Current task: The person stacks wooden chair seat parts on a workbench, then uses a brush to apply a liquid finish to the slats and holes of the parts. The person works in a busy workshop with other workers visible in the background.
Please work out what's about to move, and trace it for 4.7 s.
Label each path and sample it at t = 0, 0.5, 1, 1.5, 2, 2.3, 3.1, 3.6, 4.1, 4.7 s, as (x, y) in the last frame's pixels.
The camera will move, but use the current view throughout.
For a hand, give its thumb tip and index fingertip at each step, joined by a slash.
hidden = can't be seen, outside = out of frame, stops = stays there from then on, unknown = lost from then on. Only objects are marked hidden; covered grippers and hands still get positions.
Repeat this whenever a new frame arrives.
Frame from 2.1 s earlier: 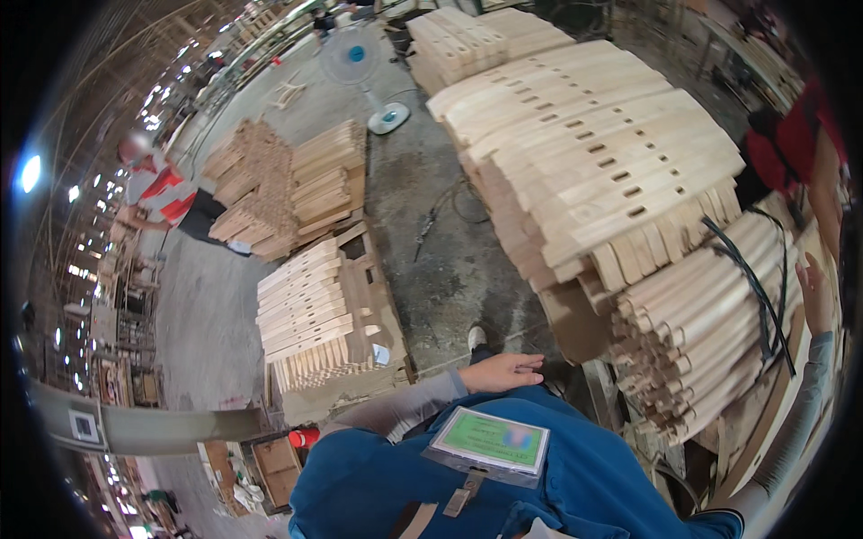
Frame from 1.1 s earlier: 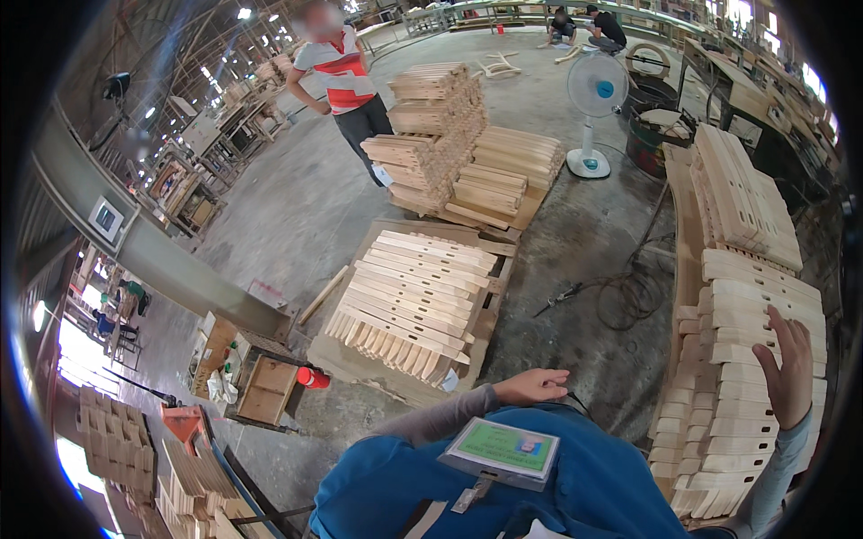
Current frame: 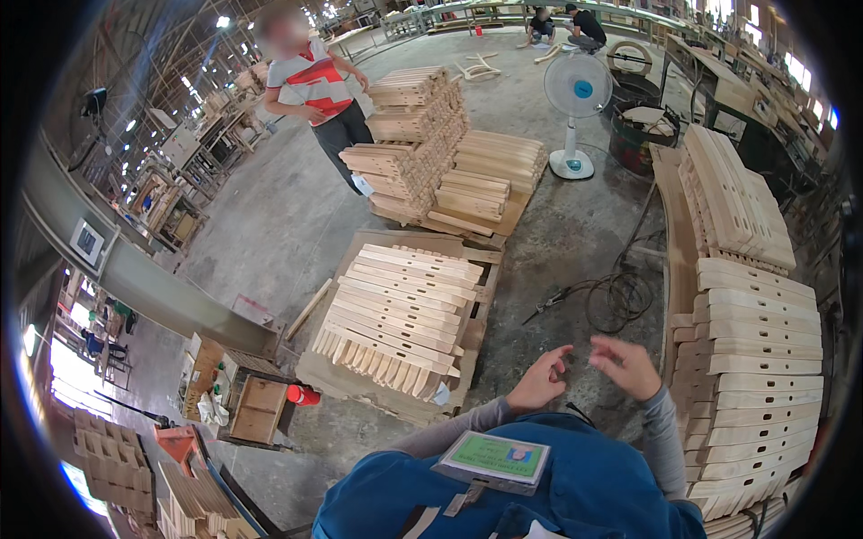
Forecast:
left hand: (564, 388)/(571, 349) (578, 405)/(585, 367) (592, 418)/(600, 380) (593, 418)/(608, 377) (578, 407)/(586, 366) (585, 385)/(589, 347) (635, 236)/(636, 221) (602, 156)/(610, 150) (586, 131)/(595, 130) (624, 143)/(639, 150)
right hand: (595, 363)/(596, 341) (577, 416)/(581, 399) (594, 422)/(596, 414) (588, 424)/(590, 422) (604, 415)/(603, 410) (593, 390)/(591, 386) (636, 252)/(635, 249) (602, 171)/(601, 169) (584, 146)/(585, 145) (616, 159)/(621, 160)

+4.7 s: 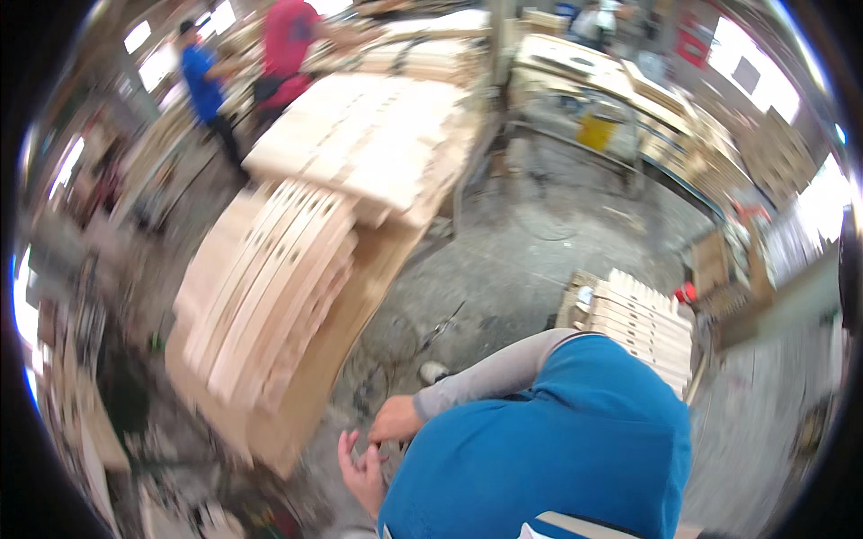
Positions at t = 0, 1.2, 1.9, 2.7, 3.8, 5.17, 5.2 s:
bunch of three slotted wooden slats: hidden (270, 281) (276, 297) (202, 251) (220, 257) stops
left hand: (373, 448)/(346, 432) (226, 387)/(208, 381) (197, 400)/(206, 380) (136, 320)/(148, 312) (198, 352)/(189, 344) (202, 356)/(205, 360) (204, 358)/(208, 362)
right hand: (391, 443)/(381, 441) (303, 202)/(308, 198) (321, 178)/(317, 192) (244, 149)/(244, 157) (283, 189)/(279, 182) (297, 205)/(305, 204) (299, 206)/(309, 206)

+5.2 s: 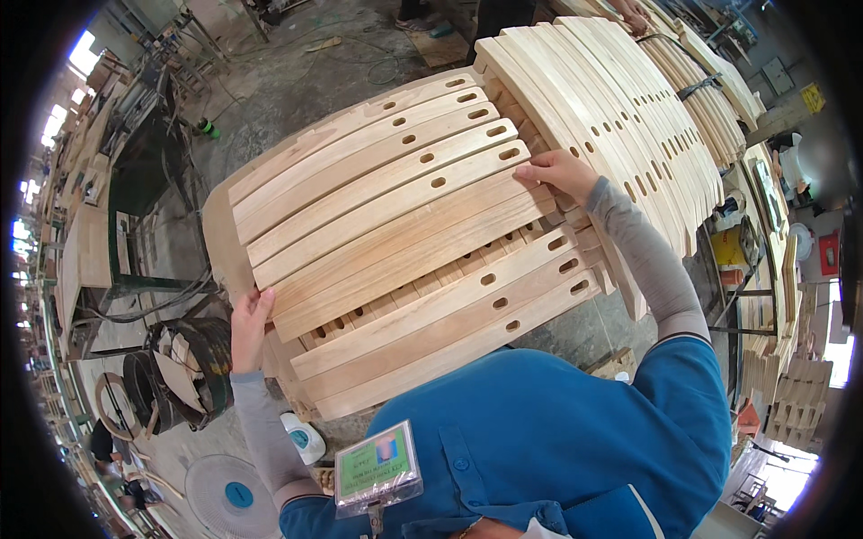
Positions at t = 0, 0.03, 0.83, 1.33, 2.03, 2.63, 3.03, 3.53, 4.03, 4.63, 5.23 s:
left hand: (270, 293)/(268, 286) (272, 296)/(272, 291) (273, 333)/(278, 328) (292, 396)/(283, 367) (217, 317)/(210, 285) (233, 191)/(244, 176) (236, 200)/(253, 183) (239, 208)/(244, 195) (279, 307)/(259, 272) (317, 344)/(314, 344) (340, 385)/(358, 382)
right hand: (523, 176)/(524, 172) (523, 180)/(525, 178) (544, 206)/(539, 192) (593, 234)/(571, 220) (594, 154)/(563, 136) (479, 61)/(465, 66) (501, 72)/(484, 73) (498, 74)/(492, 71) (544, 128)/(539, 113) (598, 170)/(578, 136) (362, 361)/(319, 354)

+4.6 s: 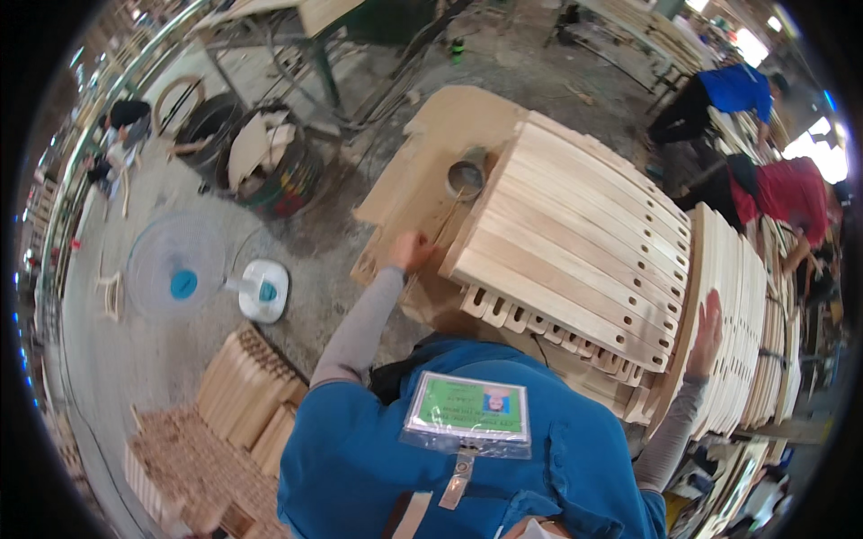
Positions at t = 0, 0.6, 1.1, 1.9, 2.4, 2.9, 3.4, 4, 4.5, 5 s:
grey glue cup with green flap: (467, 177) (467, 177) (454, 176) (488, 156) (448, 254) (542, 221) (675, 255) (686, 254) (685, 236) (699, 219)
thin wooden brush: hidden (607, 227) (667, 308) (743, 245) (626, 156) (634, 186) (730, 344) (751, 333) (706, 340) (709, 309)
left hand: (429, 247)/(423, 244) (564, 260)/(564, 274) (458, 156)/(457, 161) (422, 170)/(435, 156) (398, 291)/(413, 267) (481, 242)/(494, 225) (638, 247)/(641, 229) (647, 238)/(652, 220) (641, 226)/(643, 203) (661, 208)/(661, 186)
right hand: (716, 313)/(715, 292) (577, 265)/(581, 230) (698, 331)/(709, 316) (734, 288)/(743, 268) (612, 161)/(615, 157) (611, 204)/(620, 180) (720, 340)/(736, 340) (741, 314)/(749, 319) (703, 351)/(716, 353) (714, 321)/(726, 322)

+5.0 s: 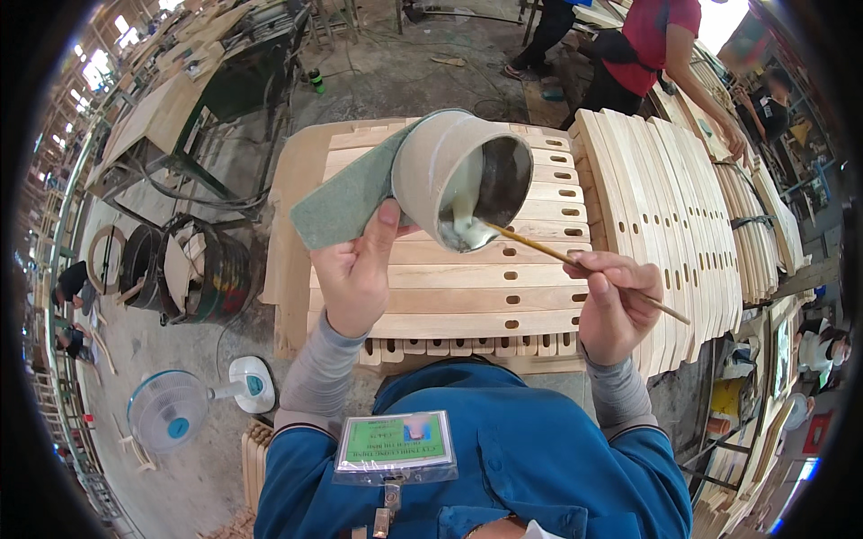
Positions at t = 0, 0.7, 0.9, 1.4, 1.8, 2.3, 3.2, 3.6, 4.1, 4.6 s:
grey glue cup with green flap: (460, 181) (444, 97) (444, 101) (441, 111) (444, 112) (445, 116) (452, 132) (443, 154) (450, 150) (345, 183)
thin wooden brush: (577, 268) (568, 102) (548, 93) (512, 97) (523, 92) (532, 118) (585, 174) (567, 286) (559, 279) (542, 127)
left hand: (388, 208)/(393, 173) (405, 101)/(418, 106) (409, 109)/(418, 108) (407, 119)/(415, 113) (411, 117)/(419, 117) (412, 118)/(419, 118) (398, 149)/(410, 129) (376, 199)/(381, 163) (391, 193)/(393, 160) (307, 221)/(304, 199)
right hand: (593, 279)/(612, 275) (561, 87)/(563, 97) (533, 84)/(540, 95) (499, 96)/(511, 101) (505, 88)/(518, 96) (515, 117)/(524, 119) (558, 166)/(568, 157) (571, 308)/(589, 302) (570, 284)/(585, 280) (528, 118)/(539, 127)

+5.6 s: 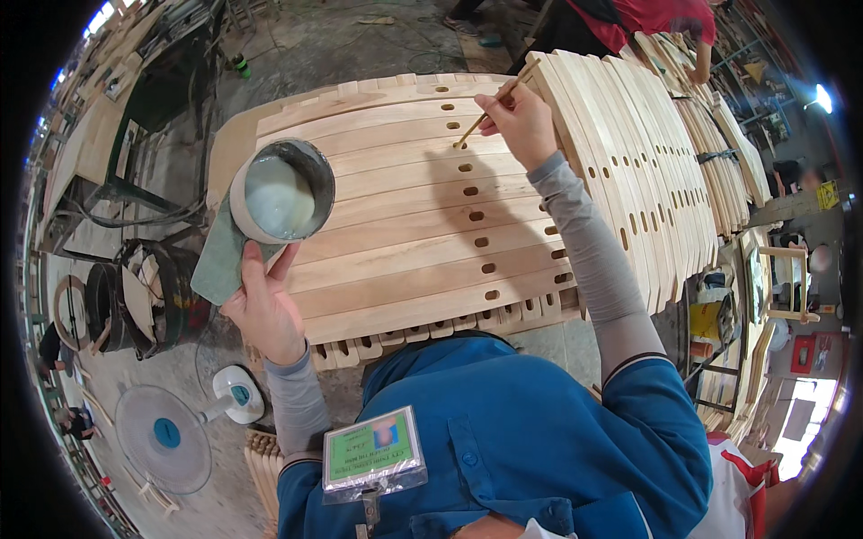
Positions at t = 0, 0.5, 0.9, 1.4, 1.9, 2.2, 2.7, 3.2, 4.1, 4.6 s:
grey glue cup with green flap: (282, 191) (291, 206) (325, 199) (342, 189) (342, 194) (307, 207) (307, 213) (311, 207) (341, 206) (383, 180)
thin wooden brush: (498, 102) (477, 96) (553, 161) (496, 317) (520, 226) (521, 118) (493, 120) (521, 151) (568, 181) (506, 290)
left hand: (247, 255)/(235, 225) (243, 265)/(218, 227) (267, 254)/(238, 208) (288, 265)/(232, 216) (295, 252)/(255, 212) (266, 260)/(237, 228) (264, 266)/(236, 234) (260, 263)/(229, 227) (286, 255)/(255, 214) (321, 263)/(270, 214)
right hand: (482, 94)/(493, 102) (462, 98)/(471, 95) (574, 151)/(572, 145) (523, 350)/(536, 360) (577, 228)/(576, 228) (505, 105)/(513, 116) (476, 116)/(493, 119) (506, 141)/(511, 147) (567, 182)/(571, 170) (497, 302)/(516, 299)

